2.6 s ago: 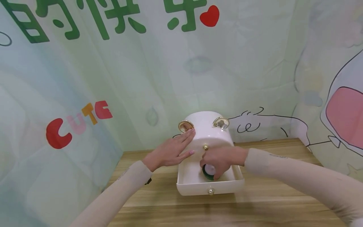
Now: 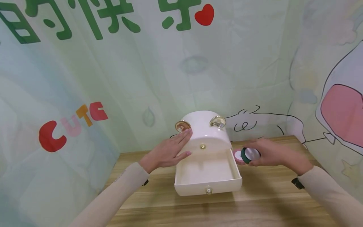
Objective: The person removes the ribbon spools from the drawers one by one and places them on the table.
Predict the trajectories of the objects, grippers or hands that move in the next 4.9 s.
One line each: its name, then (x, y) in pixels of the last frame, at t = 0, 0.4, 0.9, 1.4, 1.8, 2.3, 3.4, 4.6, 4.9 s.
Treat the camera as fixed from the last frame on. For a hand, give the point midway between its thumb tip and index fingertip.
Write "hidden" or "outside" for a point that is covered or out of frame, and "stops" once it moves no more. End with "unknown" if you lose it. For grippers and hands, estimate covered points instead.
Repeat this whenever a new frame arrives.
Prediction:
dark green ribbon spool: (250, 156) (247, 164) (244, 168) (244, 172) (245, 173) (245, 173) (247, 175) stops
right hand: (237, 157) (236, 164) (233, 170) (231, 172) (231, 172) (232, 174) (232, 171) (222, 171) (213, 180)

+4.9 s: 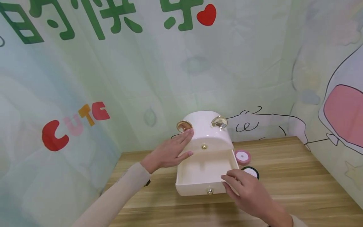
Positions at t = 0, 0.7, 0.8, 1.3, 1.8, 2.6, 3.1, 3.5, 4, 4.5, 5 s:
white rectangular drawer with gold knob: (209, 177) (209, 177) (209, 177) (209, 177) (210, 176) (209, 170) (208, 166) (207, 162) (206, 159) stops
right hand: (214, 180) (200, 194) (200, 193) (202, 192) (203, 192) (201, 181) (200, 174) (198, 169) (197, 163) stops

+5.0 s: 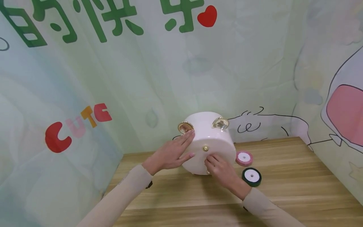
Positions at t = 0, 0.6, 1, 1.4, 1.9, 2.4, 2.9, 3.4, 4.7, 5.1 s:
white curved drawer with gold knob: (205, 172) (205, 172) (205, 172) (205, 172) (205, 171) (206, 170) (208, 172) (209, 178) (211, 186) (211, 185)
right hand: (199, 163) (198, 163) (198, 165) (201, 173) (199, 172) (200, 171) (200, 175) (200, 188) (202, 205) (203, 207)

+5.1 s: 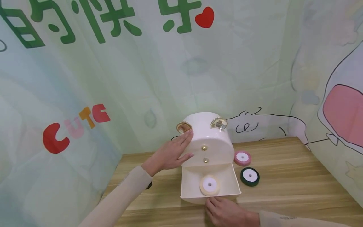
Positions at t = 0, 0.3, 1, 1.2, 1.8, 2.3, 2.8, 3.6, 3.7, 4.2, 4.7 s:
right hand: (202, 207) (203, 209) (198, 196) (200, 187) (199, 184) (199, 187) (201, 190) (201, 189) (201, 189) (200, 183) (203, 180)

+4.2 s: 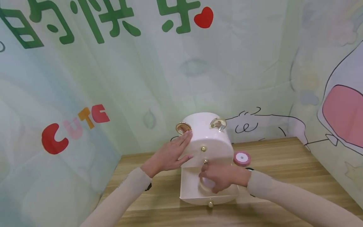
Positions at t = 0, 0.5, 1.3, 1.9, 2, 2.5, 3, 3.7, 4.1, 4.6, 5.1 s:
cream ribbon spool: (208, 183) (211, 181) (226, 176) (244, 164) (248, 162) (261, 158) (267, 162) stops
right hand: (199, 183) (202, 181) (215, 178) (234, 164) (237, 162) (249, 158) (255, 161) (254, 163) (254, 162) (250, 155) (242, 159)

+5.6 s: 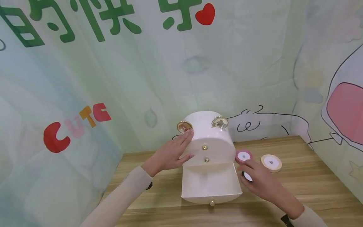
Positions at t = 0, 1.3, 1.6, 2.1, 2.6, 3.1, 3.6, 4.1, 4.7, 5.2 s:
white curved drawer with gold knob: (211, 185) (211, 185) (211, 185) (211, 185) (211, 182) (210, 177) (209, 174) (208, 171) stops
right hand: (230, 172) (201, 211) (203, 207) (203, 203) (203, 198) (204, 185) (203, 178) (202, 173) stops

